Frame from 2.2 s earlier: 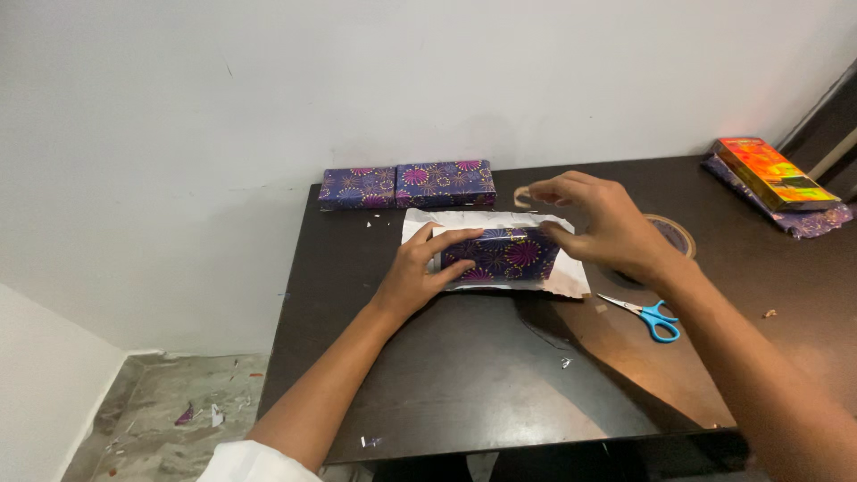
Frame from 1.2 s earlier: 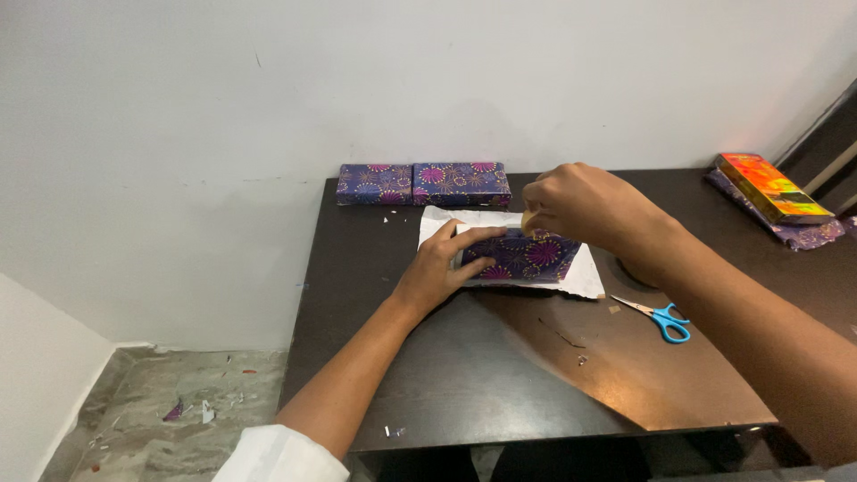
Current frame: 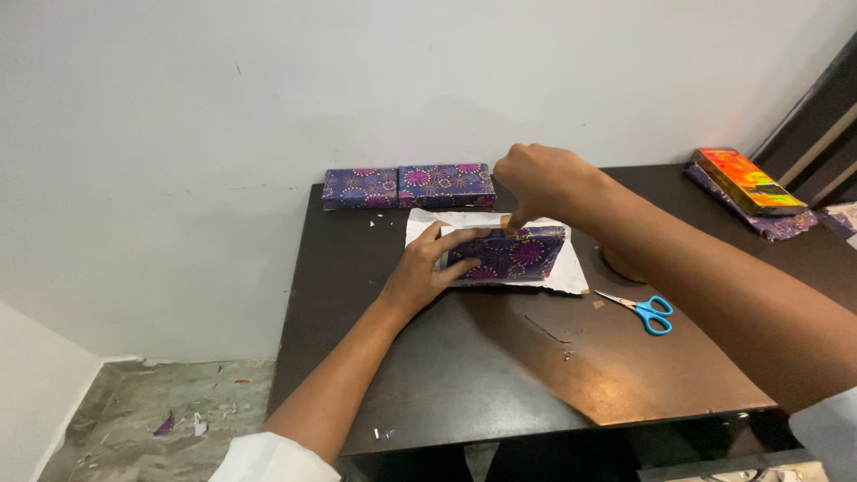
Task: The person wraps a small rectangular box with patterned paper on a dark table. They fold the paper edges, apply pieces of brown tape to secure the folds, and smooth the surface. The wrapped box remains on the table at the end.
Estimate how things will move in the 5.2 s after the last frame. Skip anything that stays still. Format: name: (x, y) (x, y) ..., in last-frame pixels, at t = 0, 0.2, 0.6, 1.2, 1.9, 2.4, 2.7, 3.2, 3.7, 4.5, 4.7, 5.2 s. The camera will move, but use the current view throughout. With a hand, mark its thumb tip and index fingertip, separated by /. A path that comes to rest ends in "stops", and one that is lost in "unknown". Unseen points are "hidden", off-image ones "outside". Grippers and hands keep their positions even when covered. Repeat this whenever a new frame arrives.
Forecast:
small white box partly wrapped in purple paper: (502, 254) (502, 254) (503, 256) (504, 252) (501, 251) (501, 255) (500, 255) (497, 257) (501, 252) (502, 237) (506, 234) (510, 222)
white-backed sheet of wrapping paper: (497, 250) (497, 250) (497, 250) (497, 250) (497, 250) (497, 250) (497, 250) (497, 250) (497, 250) (512, 260) (519, 260) (512, 268)
left hand: (480, 266)/(487, 233) (480, 266)/(487, 232) (482, 265)/(490, 230) (481, 266)/(488, 230) (480, 266)/(486, 231) (480, 267)/(488, 230) (480, 267)/(486, 231) (478, 268)/(485, 234) (479, 267)/(484, 231) (468, 249)/(456, 197) (469, 253)/(438, 188) (480, 263)/(459, 182)
right hand: (515, 235)/(519, 193) (521, 222)/(525, 196) (525, 259)/(516, 222) (523, 263)/(532, 219) (517, 247)/(509, 226) (512, 246)/(507, 225) (509, 243)/(508, 230) (505, 243)/(498, 236) (528, 257)/(516, 217) (536, 229)/(546, 191) (540, 224)/(547, 185) (551, 213)/(552, 188)

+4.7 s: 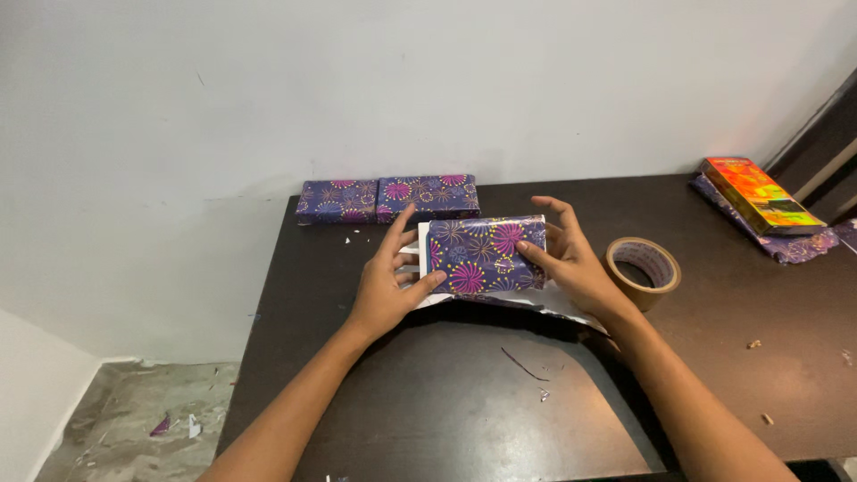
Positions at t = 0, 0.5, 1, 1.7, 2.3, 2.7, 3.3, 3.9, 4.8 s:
small white box partly wrapped in purple paper: (483, 256) (490, 242) (475, 244) (471, 256) (469, 268) (467, 274) (464, 277) (462, 264) (451, 265)
brown tape roll: (641, 272) (641, 272) (641, 272) (641, 272) (641, 272) (641, 272) (641, 272) (637, 270) (495, 279)
white-backed sheet of wrapping paper: (498, 284) (479, 290) stops
left hand: (443, 278)/(409, 207) (451, 290)/(420, 208) (444, 277)/(446, 248) (440, 276)/(444, 247) (439, 275)/(439, 249) (462, 272)/(466, 240) (459, 274)/(467, 248) (450, 276)/(467, 260) (473, 283)/(471, 256)
right hand: (520, 246)/(531, 201) (533, 234)/(537, 204) (534, 244)/(533, 202) (513, 266)/(508, 245) (509, 269)/(499, 245) (504, 271)/(494, 248) (500, 273)/(493, 249) (636, 307)/(645, 279) (496, 325)/(501, 298)

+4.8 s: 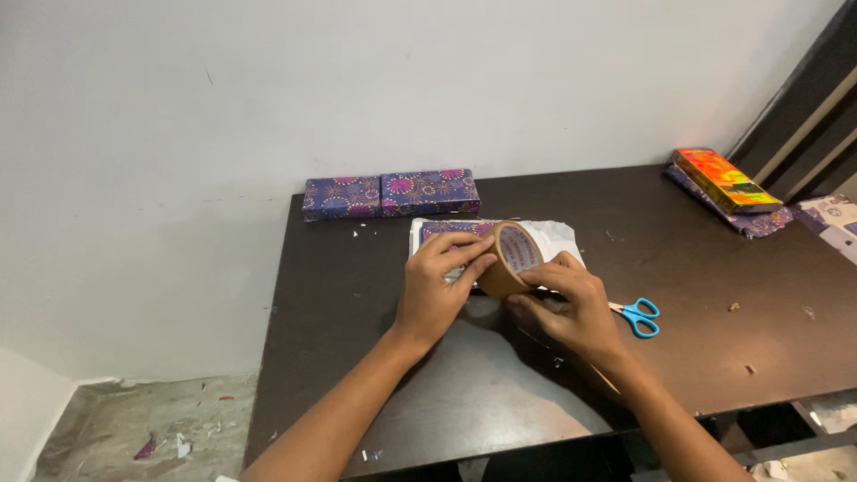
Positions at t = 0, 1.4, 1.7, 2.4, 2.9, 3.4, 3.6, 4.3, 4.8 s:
brown tape roll: (510, 260) (517, 254) (533, 243) (535, 257) stops
blue-handled scissors: (628, 312) (628, 312) (628, 312) (628, 312) (624, 320) (602, 270) (577, 262) (532, 250) (643, 254)
piece of brown tape: hidden hidden hidden hidden hidden hidden hidden (497, 267) (479, 240)
left hand: (496, 260)/(493, 236) (494, 255)/(487, 253) (495, 256)/(488, 254) (488, 267)/(483, 265) (491, 268)/(482, 268) (489, 269)/(483, 268) (489, 270)/(483, 265) (483, 266)/(477, 264) (480, 253)/(472, 250)
right hand: (512, 302)/(516, 277) (517, 293)/(522, 268) (525, 275)/(532, 251) (603, 292)/(611, 281) (647, 335)/(626, 308) (624, 287)/(606, 256) (595, 279)/(565, 241) (563, 254)/(546, 248) (661, 258)/(644, 241)

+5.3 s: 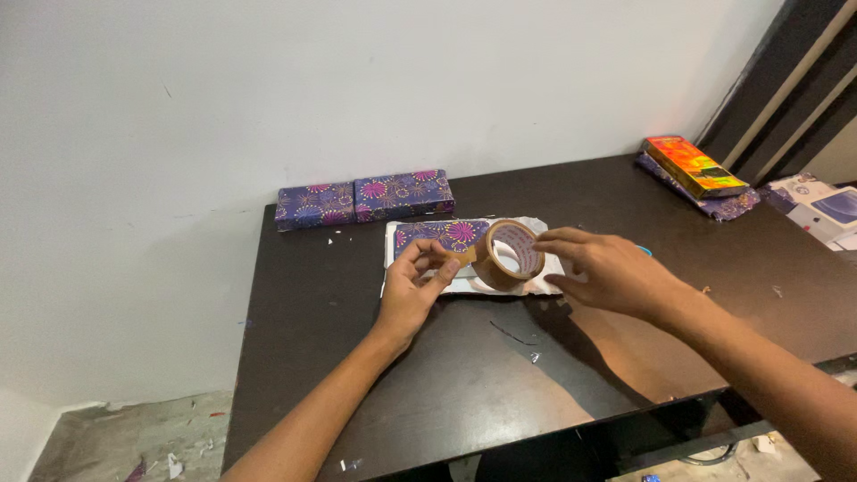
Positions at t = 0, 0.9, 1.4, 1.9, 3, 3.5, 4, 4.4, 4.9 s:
brown tape roll: (508, 254) (633, 234) stops
piece of brown tape: (463, 257) (468, 259) (471, 261) (474, 219) (453, 218) (458, 218) (461, 226) (460, 263) (457, 259)
left hand: (455, 264)/(446, 256) (460, 268)/(448, 255) (461, 269)/(449, 256) (402, 236)/(394, 231) (430, 270)/(428, 253) (430, 276)/(426, 255) (434, 270)/(423, 262) (439, 269)/(428, 262) (445, 269)/(432, 264)
right hand: (553, 282)/(538, 252) (509, 265)/(503, 246) (484, 263)/(482, 262) (491, 223)/(492, 223) (480, 279)/(469, 224) (481, 276)/(474, 222) (481, 275)/(476, 227) (482, 268)/(481, 258) (467, 268)/(476, 256)

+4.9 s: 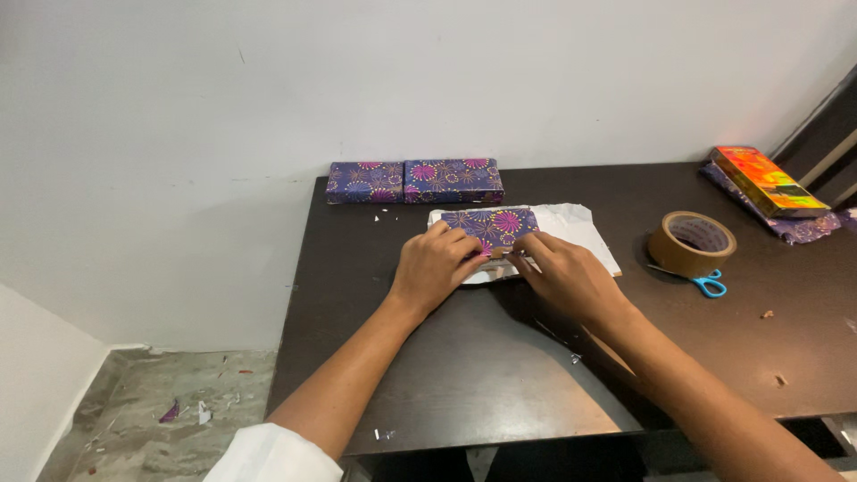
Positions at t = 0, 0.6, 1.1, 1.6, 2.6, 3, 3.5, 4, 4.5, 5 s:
small white box partly wrapped in purple paper: (486, 234) (489, 235) (504, 239) (502, 252) stops
piece of brown tape: (501, 250) hidden hidden (514, 230) (505, 239) (506, 240) (508, 241) (507, 248) (506, 254) (507, 246)
left hand: (486, 258)/(473, 252) (480, 260)/(478, 242) (486, 253)/(481, 225) (495, 251)/(491, 226) (501, 252)/(492, 228) (487, 250)/(491, 227) (478, 260)/(491, 224) (481, 254)/(491, 221) (490, 260)/(492, 224) (502, 250)/(492, 225)
right hand: (510, 260)/(520, 249) (532, 264)/(543, 224) (545, 249)/(575, 213) (531, 232)/(536, 217) (517, 242)/(532, 237) (520, 239)/(536, 237) (521, 245)/(538, 240) (521, 246)/(536, 239) (513, 250)/(536, 246) (516, 246)/(532, 240)

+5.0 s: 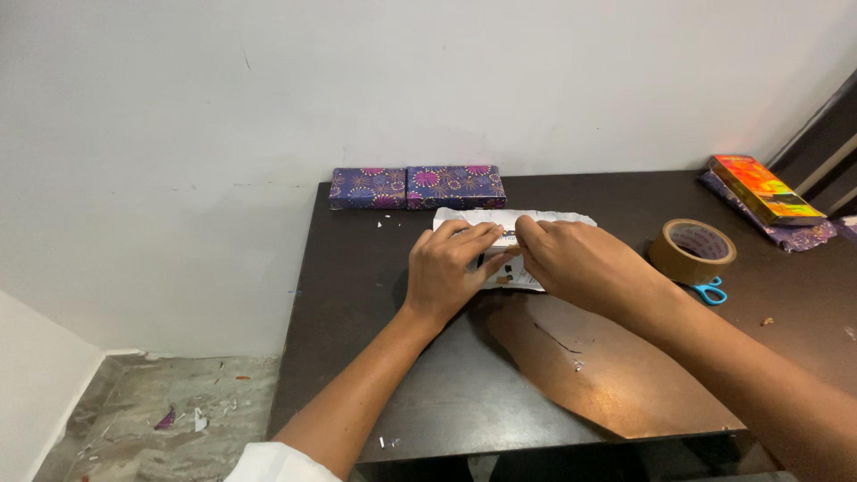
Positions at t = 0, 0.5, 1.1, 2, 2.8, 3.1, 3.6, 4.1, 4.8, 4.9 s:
right hand: (525, 253)/(541, 247) (526, 242)/(537, 234) (533, 283)/(529, 223) (530, 246)/(528, 235) (522, 235)/(524, 229) (519, 234)/(520, 228) (524, 237)/(522, 230) (528, 267)/(525, 237) (510, 270)/(509, 239) (518, 278)/(516, 241)

